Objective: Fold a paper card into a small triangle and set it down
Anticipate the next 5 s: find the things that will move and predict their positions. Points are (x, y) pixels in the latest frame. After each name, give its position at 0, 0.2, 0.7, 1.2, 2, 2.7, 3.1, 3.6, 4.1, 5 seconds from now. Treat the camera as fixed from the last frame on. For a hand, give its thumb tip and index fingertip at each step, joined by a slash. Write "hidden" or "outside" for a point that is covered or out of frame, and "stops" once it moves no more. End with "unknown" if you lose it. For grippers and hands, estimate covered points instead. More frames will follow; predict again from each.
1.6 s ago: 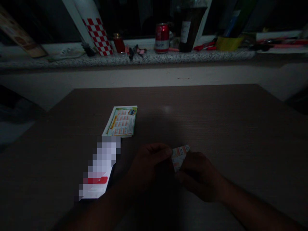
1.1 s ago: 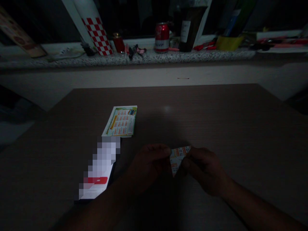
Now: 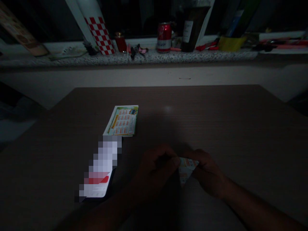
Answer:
folded printed paper card: (186, 169) (185, 169) (187, 173) (181, 171) (184, 158) (185, 162) (187, 164) (186, 161) (176, 163) (185, 164)
left hand: (179, 159)/(177, 166) (178, 158)/(175, 167) (178, 160)/(173, 177) (175, 158)/(170, 174) (178, 161)/(181, 162) (177, 169)/(183, 169) (176, 166)/(180, 166) (175, 162)/(177, 164) (176, 158)/(172, 157) (180, 171)/(183, 172)
right hand: (182, 167)/(189, 177) (180, 167)/(187, 178) (184, 172)/(186, 183) (181, 177)/(182, 178) (185, 160)/(186, 158) (187, 166)/(187, 169) (196, 164)/(196, 169) (198, 161)/(200, 163) (191, 164)/(188, 158) (190, 170)/(188, 174)

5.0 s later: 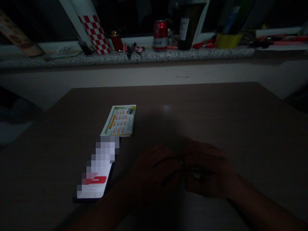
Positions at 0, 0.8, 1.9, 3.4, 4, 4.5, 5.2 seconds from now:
folded printed paper card: (181, 163) (184, 163) (176, 151) (184, 166) (173, 149) (179, 152) (175, 157)
left hand: (177, 170)/(180, 170) (173, 169)/(179, 168) (173, 159)/(173, 154) (179, 158)/(181, 157) (166, 145)/(166, 150) (173, 166)/(183, 153) (176, 165)/(174, 146)
right hand: (186, 169)/(185, 172) (194, 164)/(195, 168) (182, 154)/(181, 151) (183, 160)/(181, 157) (180, 164)/(183, 156) (184, 163)/(177, 159) (180, 163)/(181, 156)

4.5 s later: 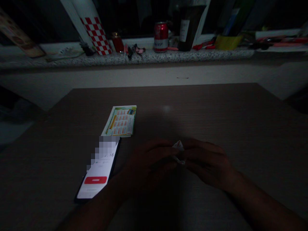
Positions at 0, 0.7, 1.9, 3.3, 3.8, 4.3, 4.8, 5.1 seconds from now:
folded printed paper card: (179, 152) (176, 157) (175, 155) (177, 155) (177, 154) (177, 152) (181, 157) (179, 161)
left hand: (173, 166)/(183, 154) (176, 166)/(174, 146) (171, 154)/(170, 154) (170, 152)/(173, 152) (171, 152)/(174, 152) (169, 154)/(173, 155) (172, 157)/(175, 158) (173, 162)/(177, 163)
right hand: (184, 163)/(177, 160) (180, 163)/(181, 157) (177, 157)/(175, 154) (180, 155)/(178, 151) (180, 154)/(178, 151) (180, 156)/(176, 153) (181, 161)/(178, 156) (183, 163)/(180, 163)

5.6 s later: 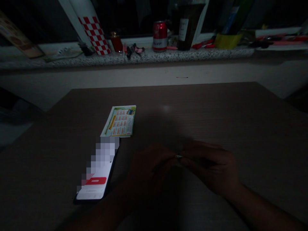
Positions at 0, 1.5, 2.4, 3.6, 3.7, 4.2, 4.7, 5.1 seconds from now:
folded printed paper card: (179, 157) (177, 155) (173, 153) (175, 157) (174, 157) (176, 152) (176, 149) (175, 148)
left hand: (174, 161)/(177, 162) (177, 157)/(176, 159) (170, 151)/(173, 145) (174, 155)/(175, 161) (173, 155)/(175, 160) (174, 154)/(175, 153) (176, 157)/(176, 148) (175, 157)/(173, 149)
right hand: (181, 162)/(179, 159) (179, 156)/(181, 158) (180, 156)/(175, 151) (176, 158)/(173, 161) (175, 159)/(175, 164) (176, 158)/(177, 160) (176, 158)/(178, 155) (176, 158)/(178, 151)

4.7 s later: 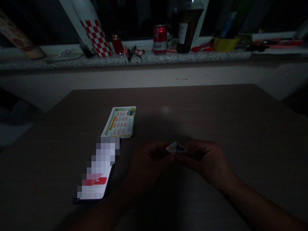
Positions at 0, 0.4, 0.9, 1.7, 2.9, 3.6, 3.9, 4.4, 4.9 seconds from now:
folded printed paper card: (176, 149) (175, 148) (174, 146) (176, 159) (173, 157) (174, 163) (172, 168) (173, 170) (173, 172)
left hand: (176, 157)/(176, 148) (175, 157)/(173, 149) (172, 151)/(171, 152) (182, 165)/(175, 180) (176, 159)/(167, 174) (175, 159)/(169, 176) (171, 152)/(168, 173) (175, 154)/(168, 175) (178, 159)/(169, 179)
right hand: (176, 158)/(178, 155) (176, 158)/(178, 151) (176, 158)/(176, 169) (180, 173)/(192, 182) (176, 166)/(190, 178) (175, 163)/(185, 181) (177, 169)/(179, 183) (177, 174)/(175, 182) (173, 176)/(183, 189)

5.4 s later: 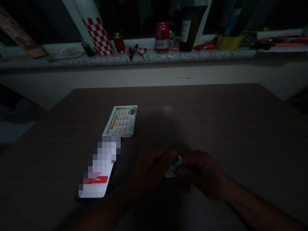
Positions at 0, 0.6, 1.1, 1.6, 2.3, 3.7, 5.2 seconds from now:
folded printed paper card: (173, 167) (179, 163) (179, 176) (180, 173) (184, 158) (180, 159) (184, 170)
left hand: (176, 153)/(168, 173) (175, 158)/(173, 168) (176, 163)/(174, 172) (175, 161)/(173, 171) (171, 158)/(172, 164) (179, 154)/(180, 163) (183, 164)/(183, 175)
right hand: (176, 174)/(180, 186) (178, 167)/(180, 172) (177, 168)/(182, 179) (179, 162)/(185, 176) (190, 142)/(182, 148) (187, 152)/(188, 166) (189, 158)/(198, 177)

